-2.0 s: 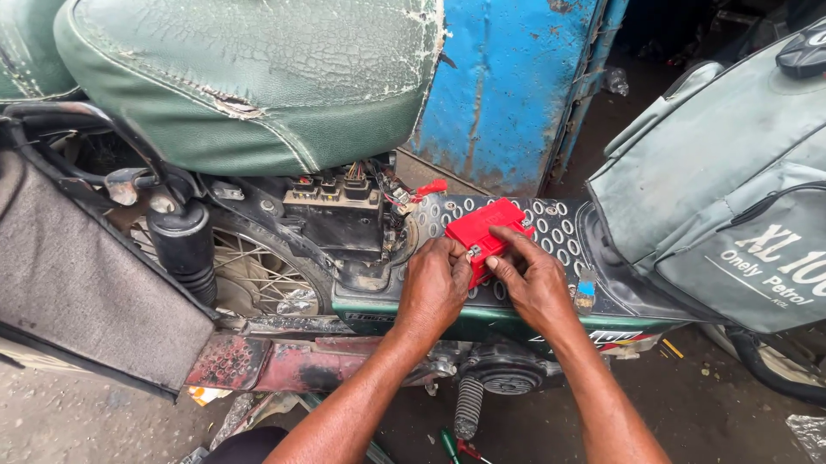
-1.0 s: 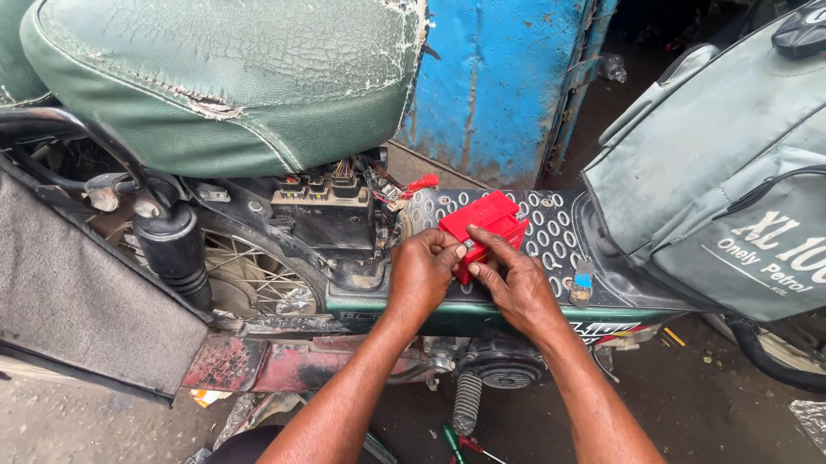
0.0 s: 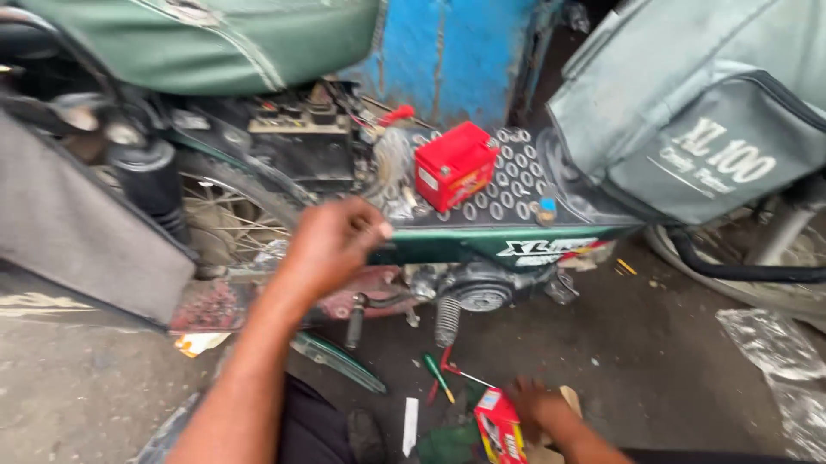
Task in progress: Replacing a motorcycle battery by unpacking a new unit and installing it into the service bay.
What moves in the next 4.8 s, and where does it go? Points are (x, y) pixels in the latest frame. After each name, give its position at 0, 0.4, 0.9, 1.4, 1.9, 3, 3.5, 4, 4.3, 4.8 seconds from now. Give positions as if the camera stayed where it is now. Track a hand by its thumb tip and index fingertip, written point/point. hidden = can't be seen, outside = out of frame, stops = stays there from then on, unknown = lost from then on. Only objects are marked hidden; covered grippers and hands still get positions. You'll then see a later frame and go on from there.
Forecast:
red motorcycle battery: (456, 165) (456, 165) (456, 165) (456, 165) (456, 165) (456, 165) (456, 165) (456, 165) (456, 165) (449, 122)
red cardboard battery box: (506, 425) (523, 358) (457, 278) (431, 159) (550, 66) (524, 42) (524, 42) (496, 26) (486, 38) (488, 44)
left hand: (387, 223)/(379, 220) (373, 249)/(358, 217) (381, 277)/(353, 181) (413, 235)/(346, 147) (571, 113)/(483, 98) unknown
right hand: (534, 438)/(504, 383) (537, 311)/(517, 295) (535, 189)/(497, 171) (702, 104)/(702, 55) (596, 188)/(592, 180) (557, 241)/(559, 222) (516, 186)/(530, 145) (495, 78)/(499, 76) (492, 96)/(498, 89) (496, 99)/(499, 91)

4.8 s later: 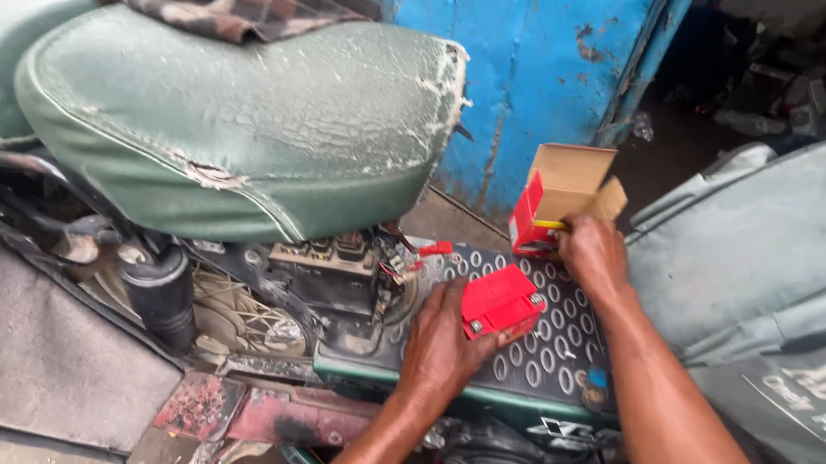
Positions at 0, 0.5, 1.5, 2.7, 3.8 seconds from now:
red motorcycle battery: (501, 304) (501, 293) (513, 261) (412, 227) (418, 225)
battery cable with red terminal cap: (435, 249) (435, 249) (466, 227) (410, 199) (317, 247)
left hand: (500, 338)/(463, 279) (512, 319)/(462, 267) (435, 244)/(441, 233) (393, 216)/(389, 215) (310, 258)/(306, 245)
right hand: (558, 236)/(563, 226) (531, 251)/(502, 278) (542, 231)/(522, 238) (425, 184)/(412, 202) (439, 177)/(412, 189)

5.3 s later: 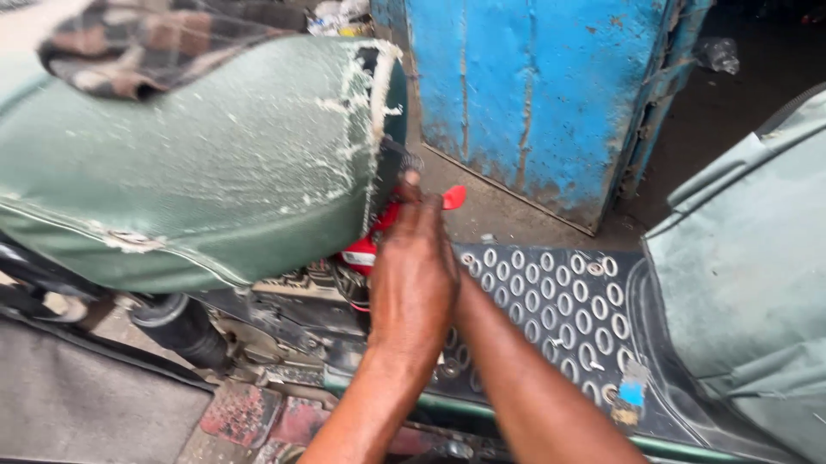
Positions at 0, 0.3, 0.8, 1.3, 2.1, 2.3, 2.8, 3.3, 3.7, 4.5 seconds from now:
red motorcycle battery: (372, 241) (379, 235) (393, 241) (390, 223) (387, 241) (385, 241) (389, 245) (393, 247) (431, 235) (442, 294)
battery cable with red terminal cap: (452, 197) (454, 200) (439, 217) (444, 152) (413, 204) (412, 209) (413, 220) (410, 227) (431, 184) (444, 249)
left hand: (432, 229)/(432, 197) (436, 249)/(435, 206) (405, 274)/(373, 239) (406, 252)/(351, 220) (401, 272)/(365, 229) (396, 267)/(364, 234) (380, 255)/(352, 229) (379, 256)/(357, 227) (365, 244)/(366, 229) (379, 259)/(364, 245)
right hand: (415, 216)/(401, 198) (461, 216)/(455, 188) (424, 237)/(420, 214) (438, 176)/(436, 152) (415, 227)/(409, 204) (415, 225)/(408, 209) (414, 210)/(403, 202) (416, 209)/(403, 214) (463, 184)/(442, 192) (459, 265)/(463, 265)

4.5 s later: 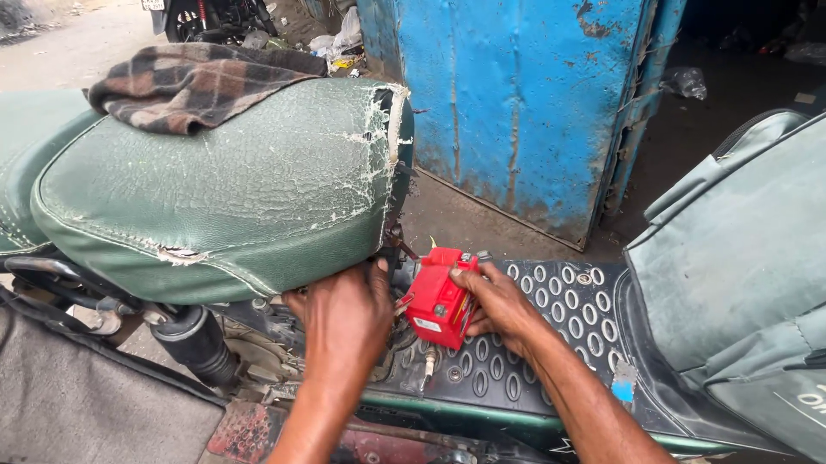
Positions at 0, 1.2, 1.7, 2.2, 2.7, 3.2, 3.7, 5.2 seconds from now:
left hand: (386, 263)/(371, 252) (438, 262)/(449, 247) (427, 267)/(445, 249) (435, 264)/(445, 257) (441, 259)/(454, 249) (437, 263)/(451, 257) (445, 266)/(457, 263) (430, 276)/(435, 263)
right hand: (457, 271)/(461, 273) (457, 267)/(459, 255) (477, 273)/(475, 256) (458, 308)/(451, 278) (480, 276)/(472, 263) (562, 324)/(561, 315) (534, 335)/(539, 317) (473, 282)/(461, 277)

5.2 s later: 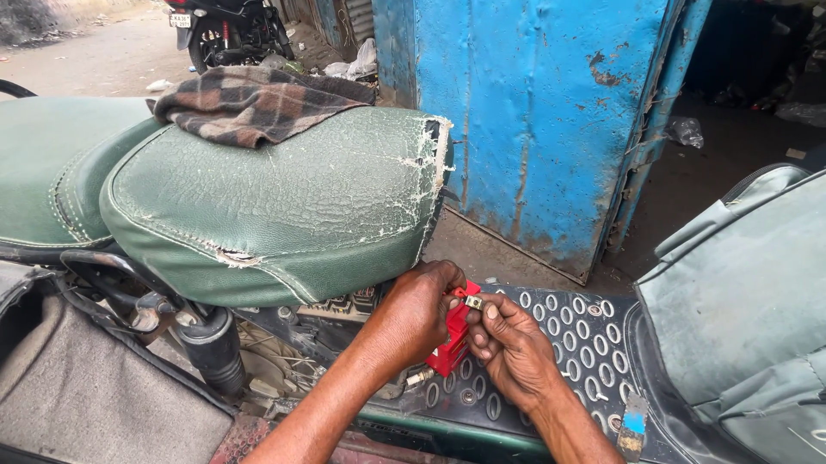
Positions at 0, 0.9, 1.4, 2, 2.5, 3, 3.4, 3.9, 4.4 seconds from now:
black battery cable with metal lug: hidden hidden hidden (410, 313) (399, 316) (434, 307) (431, 316) (437, 312) (438, 312)
left hand: (452, 299)/(457, 287) (466, 282)/(476, 272) (460, 289)/(477, 285) (391, 342)/(386, 326) (397, 317)/(382, 309) (392, 331)/(406, 293) (413, 313)/(427, 299) (430, 322)/(426, 306) (419, 317)/(421, 313)
right hand: (490, 307)/(477, 302) (491, 325)/(501, 292) (471, 336)/(487, 295) (436, 337)/(436, 298) (412, 321)/(409, 314) (447, 311)/(444, 315) (472, 343)/(470, 280) (460, 369)/(440, 286) (453, 346)/(465, 279)

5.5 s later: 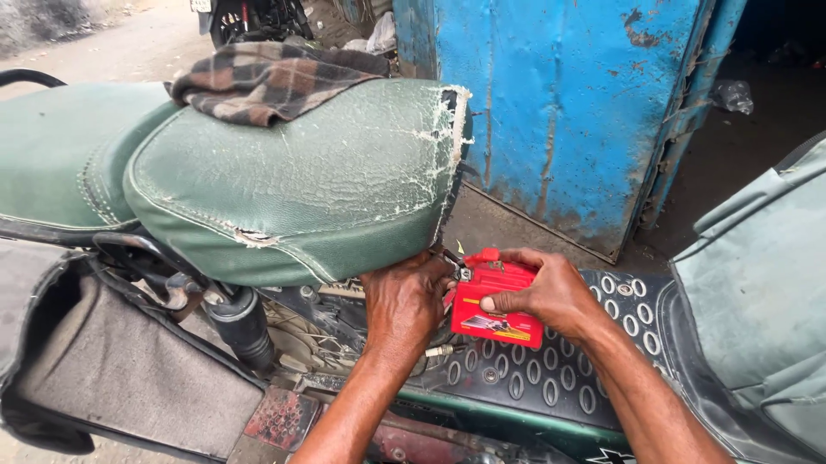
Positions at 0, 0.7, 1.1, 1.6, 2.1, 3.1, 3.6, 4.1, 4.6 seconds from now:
black battery cable with metal lug: (463, 273) (460, 272) (459, 275) (458, 279) (458, 279) (457, 273) (448, 259) (454, 272) (452, 274)
right hand: (484, 309)/(493, 262) (480, 307)/(488, 261) (481, 307)/(492, 255) (481, 313)/(492, 255) (482, 310)/(494, 255) (481, 307)/(498, 251) (494, 308)/(507, 251) (512, 338)/(506, 266) (503, 319)/(499, 307)

